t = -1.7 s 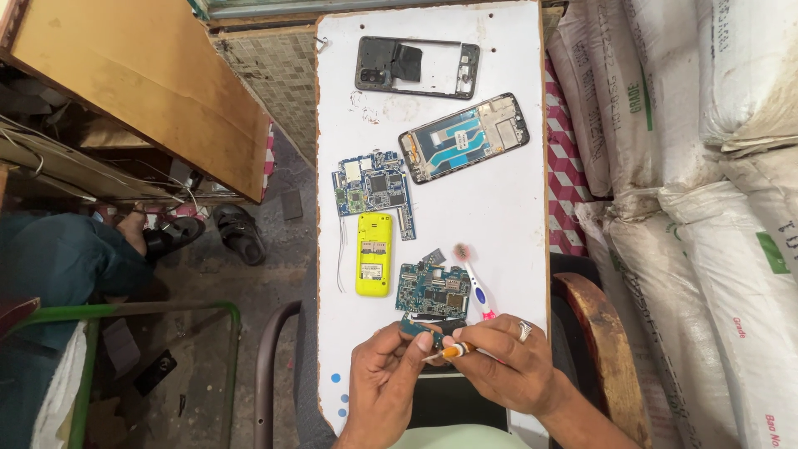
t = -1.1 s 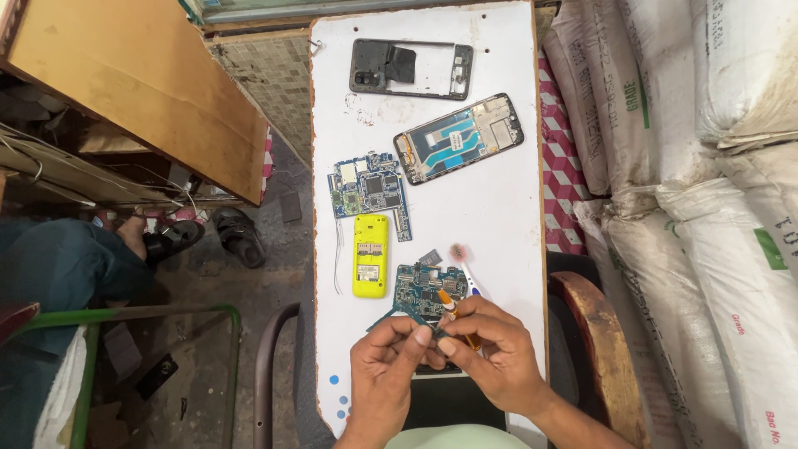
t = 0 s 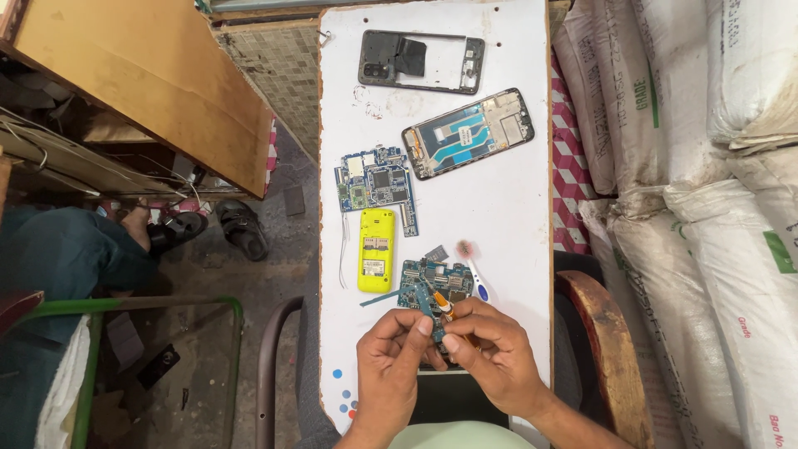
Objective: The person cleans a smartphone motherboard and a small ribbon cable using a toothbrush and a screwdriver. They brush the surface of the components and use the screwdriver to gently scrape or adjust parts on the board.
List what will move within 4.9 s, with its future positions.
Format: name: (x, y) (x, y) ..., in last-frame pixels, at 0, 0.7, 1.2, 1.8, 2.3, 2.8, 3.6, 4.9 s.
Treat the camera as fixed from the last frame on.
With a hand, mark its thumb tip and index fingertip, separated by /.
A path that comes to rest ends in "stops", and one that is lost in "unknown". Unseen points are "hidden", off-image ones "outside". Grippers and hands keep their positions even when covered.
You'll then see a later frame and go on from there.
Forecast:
L-shaped blue circuit board: (428, 312) (439, 316) (449, 316) (453, 312) (446, 318) (454, 312) (451, 314) (440, 326)
orange screwdriver: (448, 309) (471, 283) (476, 304) (484, 300) (476, 296) (484, 292) (480, 295) (462, 301)
left hand: (426, 324)/(435, 328) (441, 339)/(443, 342) (414, 318)/(424, 314) (415, 318)/(422, 327) (405, 315)/(411, 332) (416, 318)/(425, 314) (410, 320)/(428, 319) (411, 324)/(412, 308)
right hand: (451, 344)/(442, 338) (471, 319)/(458, 313) (469, 320)/(466, 318) (471, 317)/(474, 317) (467, 328)/(466, 321) (475, 317)/(472, 316) (474, 313)/(472, 321) (462, 329)/(454, 325)

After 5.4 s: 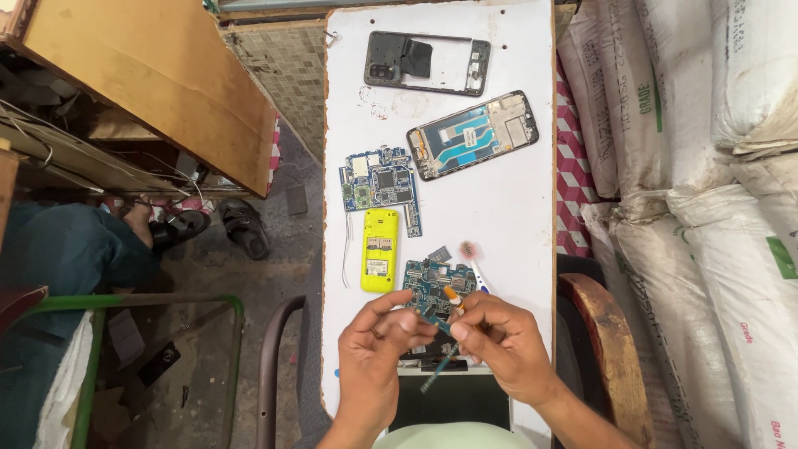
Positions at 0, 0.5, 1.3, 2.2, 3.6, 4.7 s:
L-shaped blue circuit board: (440, 324) (444, 334) (436, 317) (430, 327) (427, 330) (424, 335)
orange screwdriver: (458, 304) (459, 299) (481, 279) (477, 296) (466, 307) (462, 305)
left hand: (413, 322)/(414, 300) (442, 352)/(431, 295) (416, 322)/(421, 310) (411, 327)/(411, 299) (430, 347)/(413, 315) (423, 337)/(417, 314)
right hand: (458, 333)/(456, 337) (458, 333)/(448, 325) (466, 316)/(464, 311) (452, 347)/(449, 319) (448, 345)/(448, 336) (461, 341)/(456, 341)

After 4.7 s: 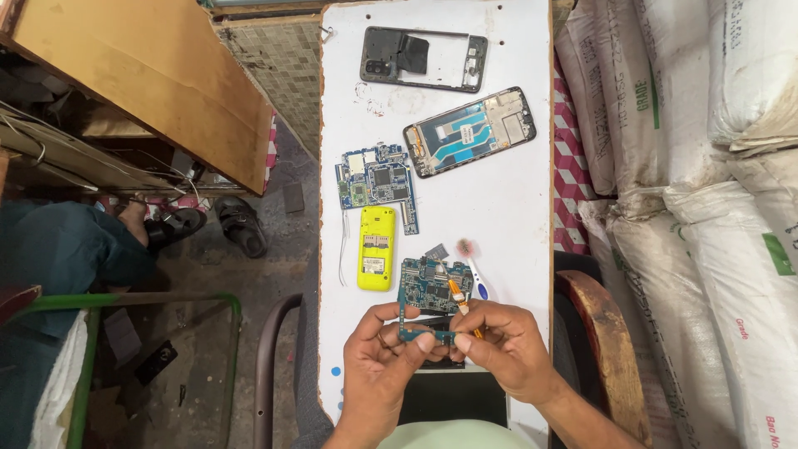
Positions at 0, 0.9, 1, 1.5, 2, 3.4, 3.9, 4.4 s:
L-shaped blue circuit board: (424, 334) (428, 332) (429, 333) (428, 330) (429, 340) (437, 319) (444, 311) (439, 312)
orange screwdriver: (463, 304) (478, 294) (470, 294) (468, 300) (463, 308) (482, 290) (494, 289) (496, 287)
left hand: (423, 336)/(417, 313) (419, 339)/(417, 318) (419, 340)/(415, 318) (408, 338)/(394, 296) (409, 331)/(434, 338) (410, 334)/(433, 328) (409, 337)/(429, 323) (405, 330)/(421, 320)
right hand: (462, 340)/(456, 340) (463, 334)/(451, 321) (465, 330)/(449, 323) (464, 336)/(459, 339) (459, 348)/(456, 349) (457, 339)/(452, 309) (463, 333)/(465, 303) (460, 334)/(464, 304)

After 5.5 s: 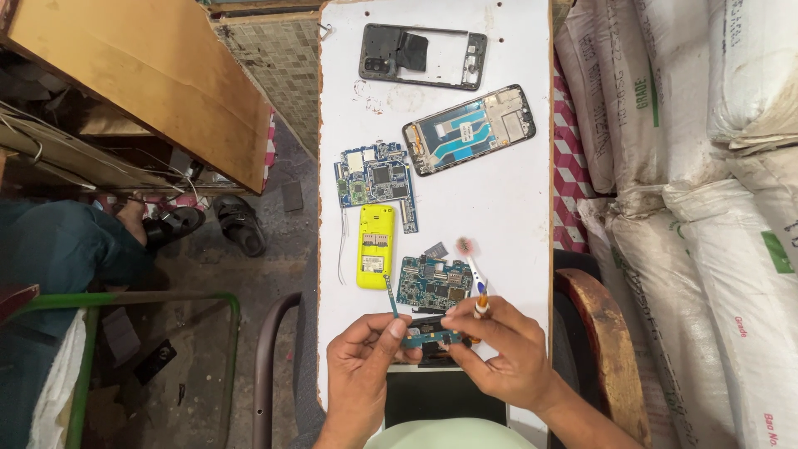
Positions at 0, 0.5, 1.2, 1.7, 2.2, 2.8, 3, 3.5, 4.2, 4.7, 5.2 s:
L-shaped blue circuit board: (426, 339) (429, 345) (435, 340) (439, 346) (441, 342) (447, 341) (442, 336) (425, 328) (432, 332) stops
orange screwdriver: (480, 311) (471, 313) (466, 310) (455, 311) (452, 307) (455, 309) (453, 307) (461, 296) (471, 298) stops
left hand: (397, 327)/(409, 321) (401, 335)/(411, 323) (416, 340)/(425, 339) (436, 357)/(436, 354) (425, 345)/(431, 347) (435, 353)/(440, 355) (424, 340)/(431, 346) (401, 324)/(419, 332) (389, 321)/(405, 310) (413, 338)/(404, 303) (416, 342)/(406, 310)
right hand: (448, 347)/(448, 321) (443, 362)/(442, 331) (444, 361)/(442, 331) (453, 351)/(451, 351) (448, 347)/(441, 345) (457, 345)/(450, 344) (457, 338)/(444, 340) (462, 323)/(445, 325) (468, 325)/(459, 333) (471, 322)/(460, 331) (473, 317)/(460, 326)

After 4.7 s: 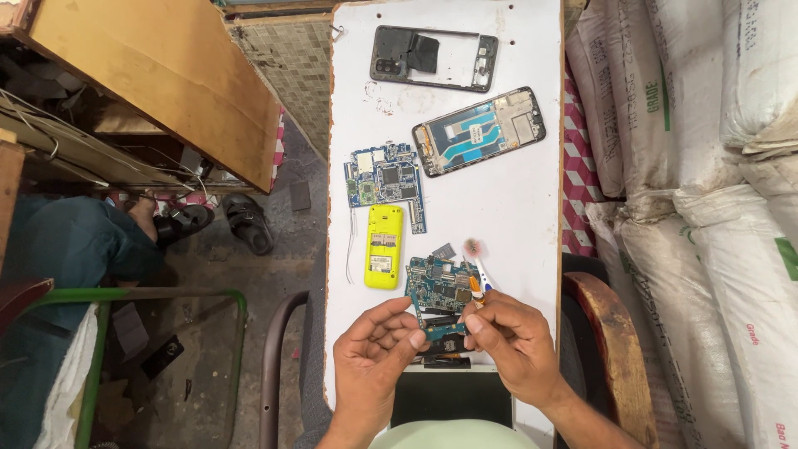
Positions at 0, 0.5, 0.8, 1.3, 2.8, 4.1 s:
left hand: (418, 338)/(409, 303) (421, 342)/(411, 310) (414, 337)/(404, 309) (434, 351)/(423, 324) (420, 339)/(423, 327) (445, 358)/(447, 335)
right hand: (476, 324)/(465, 332) (478, 319)/(465, 327) (477, 321)/(465, 325) (479, 329)/(474, 332) (475, 315)/(467, 312) (482, 304)/(470, 317)

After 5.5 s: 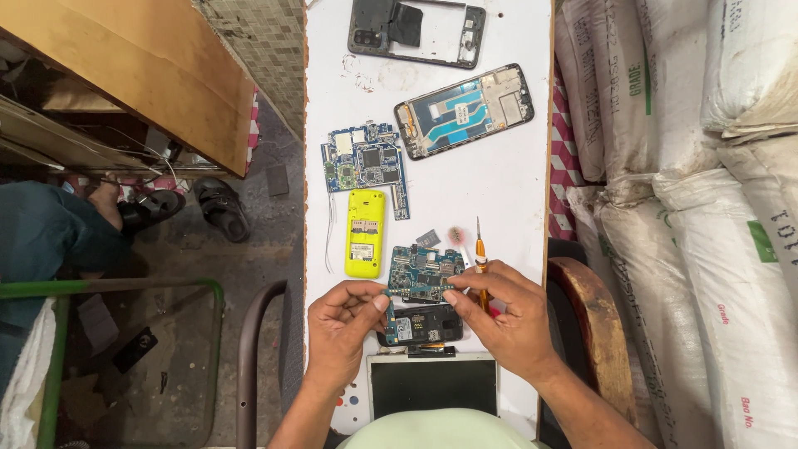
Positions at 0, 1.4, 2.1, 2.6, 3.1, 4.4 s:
orange screwdriver: (481, 264) (487, 262) (488, 272) (471, 291) (474, 283) (495, 267)
right hand: (451, 298)/(451, 280) (457, 294)/(458, 279) (454, 298)/(456, 287) (447, 308)/(446, 302) (441, 309)/(450, 293) (459, 292)/(465, 279)

